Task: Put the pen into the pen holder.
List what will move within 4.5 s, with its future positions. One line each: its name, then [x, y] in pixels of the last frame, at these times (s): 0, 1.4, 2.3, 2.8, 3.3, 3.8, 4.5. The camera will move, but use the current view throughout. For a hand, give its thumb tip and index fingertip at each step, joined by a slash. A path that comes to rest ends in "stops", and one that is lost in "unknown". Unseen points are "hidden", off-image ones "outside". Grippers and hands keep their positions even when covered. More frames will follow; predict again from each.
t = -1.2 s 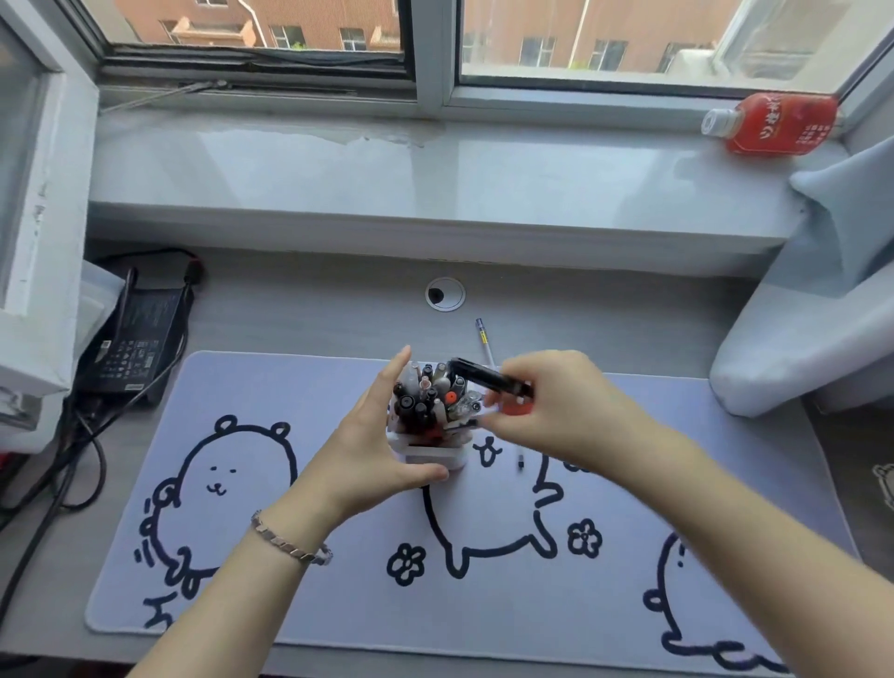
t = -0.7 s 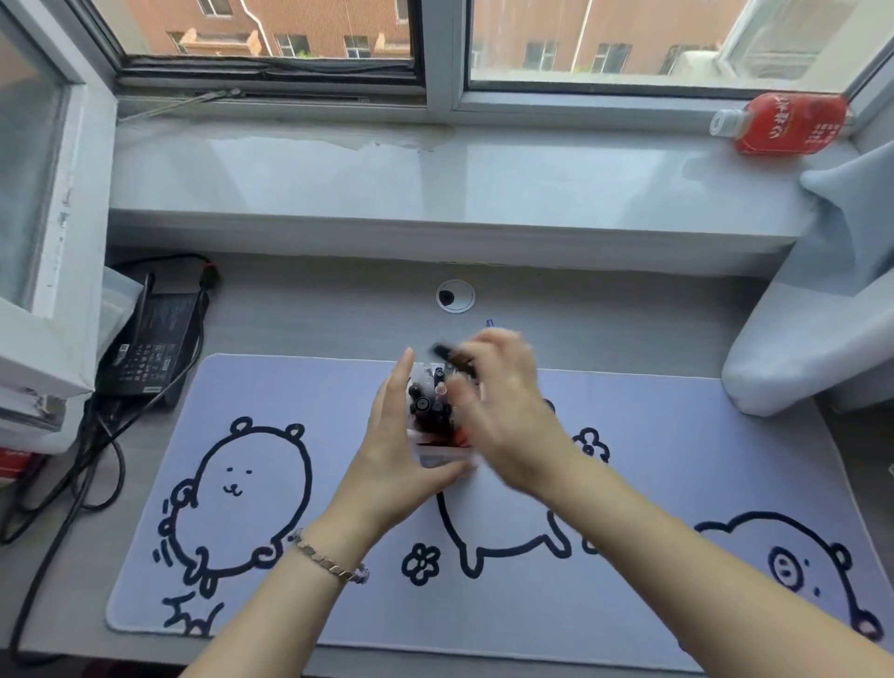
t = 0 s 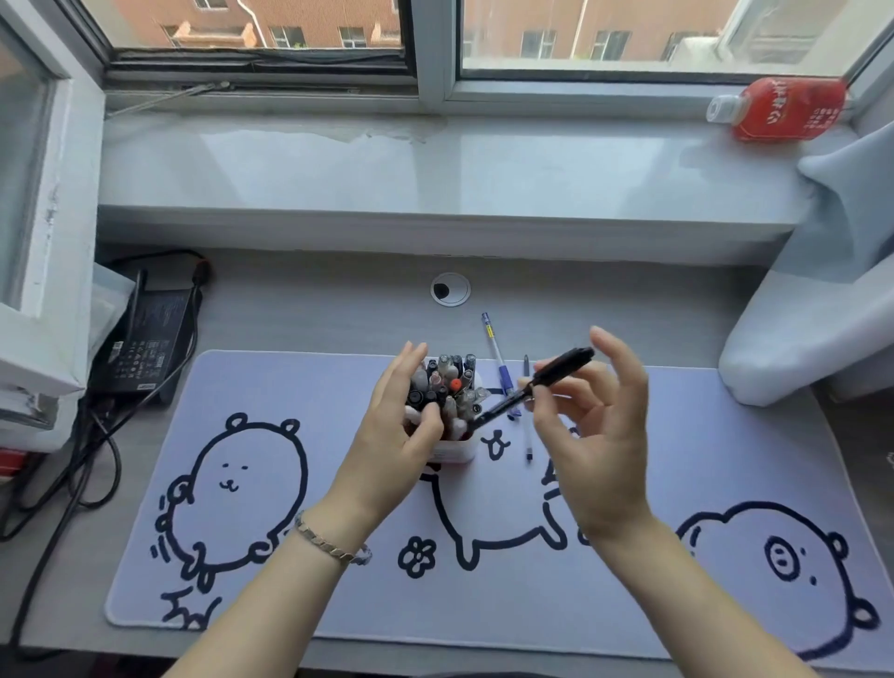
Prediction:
translucent pen holder full of pens: [444, 415] [444, 415] [444, 415] [444, 415] [444, 415] [444, 415] [361, 305]
red-capped pen: hidden [425, 428] [425, 428] [425, 428] [425, 428] [425, 428] [338, 306]
clear pen with blue grip: [500, 363] [497, 367] [488, 393] [479, 417] [479, 417] [432, 353] [375, 275]
clear pen with gray grip: [528, 410] [499, 357] [446, 324] [541, 395] [492, 387] [466, 396] hidden
left hand: [437, 401]/[436, 338] [469, 446]/[433, 349] [463, 447]/[423, 349] [463, 448]/[424, 347] [458, 449]/[425, 350] [457, 449]/[426, 347] [395, 332]/[347, 244]
right hand: [536, 392]/[576, 333] [492, 364]/[505, 356] [432, 342]/[465, 353] [568, 390]/[567, 390] [480, 378]/[477, 374] [467, 402]/[462, 401] [497, 379]/[481, 380]

